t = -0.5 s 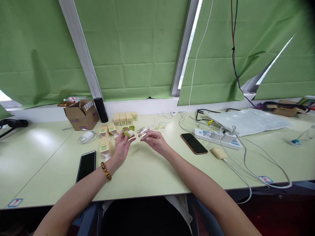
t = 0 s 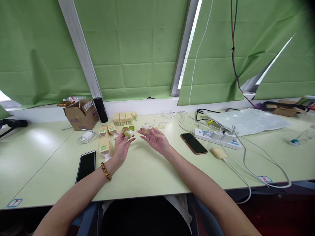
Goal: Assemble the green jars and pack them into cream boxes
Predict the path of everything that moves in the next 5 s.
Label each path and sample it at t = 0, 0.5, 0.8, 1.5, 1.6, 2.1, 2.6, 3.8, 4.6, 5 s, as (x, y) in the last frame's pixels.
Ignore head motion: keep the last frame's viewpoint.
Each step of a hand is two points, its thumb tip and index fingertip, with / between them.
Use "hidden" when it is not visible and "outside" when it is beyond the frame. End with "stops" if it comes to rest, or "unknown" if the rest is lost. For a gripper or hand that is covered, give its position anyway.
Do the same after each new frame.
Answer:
green jar lid with white insert: (129, 134) (129, 133) (130, 132) (134, 135) (135, 135) (136, 135) (138, 136) (136, 137) (139, 138) (141, 138)
clear square jar base: (147, 129) (147, 131) (145, 134) (141, 137) (141, 137) (141, 138) (139, 139) (137, 140) (139, 141) (141, 142)
left hand: (128, 135)/(127, 129) (129, 135)/(125, 128) (130, 136)/(126, 128) (134, 138)/(131, 129) (134, 139)/(131, 129) (136, 140)/(132, 130) (137, 141)/(132, 130) (135, 138)/(134, 135) (138, 141)/(135, 137) (134, 142)/(134, 138)
right hand: (151, 131)/(150, 132) (146, 136)/(150, 127) (143, 140)/(143, 132) (138, 143)/(141, 135) (138, 143)/(141, 135) (138, 143)/(140, 135) (138, 143)/(141, 135) (140, 139)/(139, 133) (140, 142)/(142, 137) (143, 143)/(145, 134)

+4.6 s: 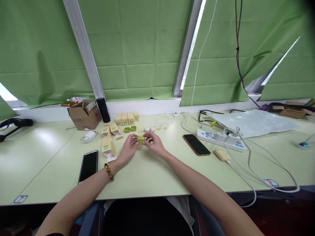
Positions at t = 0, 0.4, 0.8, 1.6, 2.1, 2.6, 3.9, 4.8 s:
green jar lid with white insert: (141, 138) (143, 139) (142, 136) (150, 133) (146, 133) (146, 138) stops
clear square jar base: (141, 142) (143, 143) (141, 140) (150, 137) (146, 138) (146, 141) hidden hidden
cream box with green label: (106, 147) (106, 147) (106, 147) (106, 147) (106, 147) (106, 147) (137, 133) (141, 130)
left hand: (140, 141)/(137, 137) (136, 143)/(136, 138) (139, 140)/(139, 139) (144, 147)/(139, 138) (140, 144)/(140, 141) (131, 137)/(131, 132) (138, 131)/(133, 118) (138, 135)/(138, 129)
right hand: (142, 142)/(144, 137) (144, 143)/(147, 135) (144, 141)/(144, 134) (154, 132)/(146, 132) (151, 135)/(144, 132) (145, 141)/(148, 138) (140, 141)/(142, 133) (148, 137)/(144, 133)

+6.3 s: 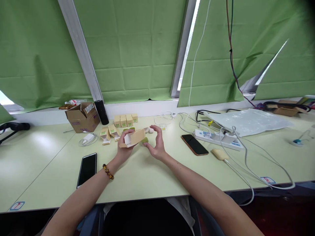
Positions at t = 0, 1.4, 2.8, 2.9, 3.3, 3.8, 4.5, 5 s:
cream box with green label: (135, 138) (145, 131) (139, 134) (139, 134) (139, 134) (143, 132) (137, 131) (137, 131)
left hand: (138, 142)/(132, 132) (138, 143)/(140, 135) (137, 138)/(137, 133) (138, 138)/(137, 133) (139, 139)/(139, 134) (141, 147)/(139, 131) (135, 137)/(133, 134) (134, 136)/(132, 135)
right hand: (145, 142)/(152, 127) (150, 131)/(152, 130) (142, 138)/(140, 132) (141, 138)/(140, 132) (141, 138)/(140, 133) (143, 136)/(143, 130) (141, 139)/(138, 131) (141, 140)/(138, 132)

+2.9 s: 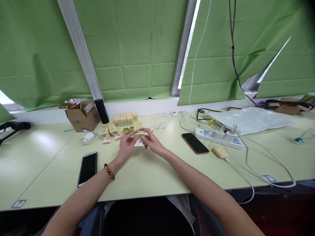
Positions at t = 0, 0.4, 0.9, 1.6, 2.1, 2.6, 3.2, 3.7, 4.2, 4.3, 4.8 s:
left hand: (138, 137)/(137, 132) (139, 138)/(139, 133) (141, 146)/(139, 130) (135, 136)/(133, 133) (134, 135)/(133, 134) (138, 139)/(134, 134) (137, 140)/(134, 132) (136, 138)/(133, 129) stops

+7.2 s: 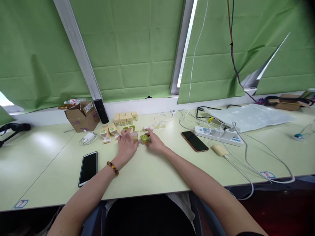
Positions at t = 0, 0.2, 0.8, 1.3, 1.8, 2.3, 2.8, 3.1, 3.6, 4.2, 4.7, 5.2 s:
green jar lid with white insert: (144, 138) (145, 138) (147, 132) (138, 135) (143, 134) (141, 139) (141, 142) (140, 143) (141, 144) (141, 144) (141, 144) hidden
clear square jar base: (144, 142) (145, 142) (146, 135) (136, 139) (141, 138) hidden hidden hidden hidden hidden hidden hidden
cream box with green label: (133, 138) (134, 138) (136, 140) (141, 146) stops
left hand: (138, 141)/(132, 129) (133, 141)/(132, 130) (133, 136)/(135, 134) (139, 141)/(139, 135) (136, 141)/(139, 138) (135, 144)/(138, 133) (135, 145)/(139, 133) (135, 145)/(139, 133) (135, 145)/(139, 133) (134, 142)/(138, 133) (139, 141)/(135, 135) (140, 142)/(136, 136)
right hand: (147, 143)/(144, 130) (148, 143)/(145, 130) (146, 136)/(146, 130) (140, 141)/(142, 134) (143, 139)/(143, 132) (143, 142)/(141, 139) (142, 140)/(142, 141) (142, 141)/(141, 141) (142, 139)/(140, 140) (148, 134)/(147, 134) (148, 138)/(148, 133) (144, 141)/(145, 134)

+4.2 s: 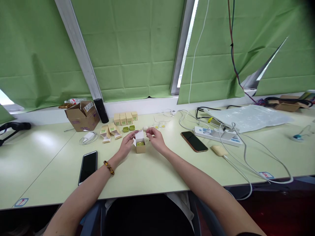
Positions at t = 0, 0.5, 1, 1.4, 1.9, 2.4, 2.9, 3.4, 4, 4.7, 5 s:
left hand: (133, 141)/(138, 132) (139, 141)/(134, 135) (139, 141)/(136, 136) (139, 142)/(138, 140) (138, 142)/(137, 140) (137, 141)/(136, 143) (133, 145)/(138, 147) (132, 139)/(135, 141) (131, 136)/(132, 141) (129, 143)/(133, 141) (131, 145)/(134, 140)
right hand: (147, 134)/(147, 133) (148, 137)/(148, 133) (143, 141)/(144, 134) (145, 142)/(144, 139) (144, 143)/(143, 142) (145, 144)/(144, 144) (145, 143)/(149, 147) (146, 147)/(148, 140) (150, 144)/(152, 142) (149, 141)/(150, 142) (149, 142)/(150, 142)

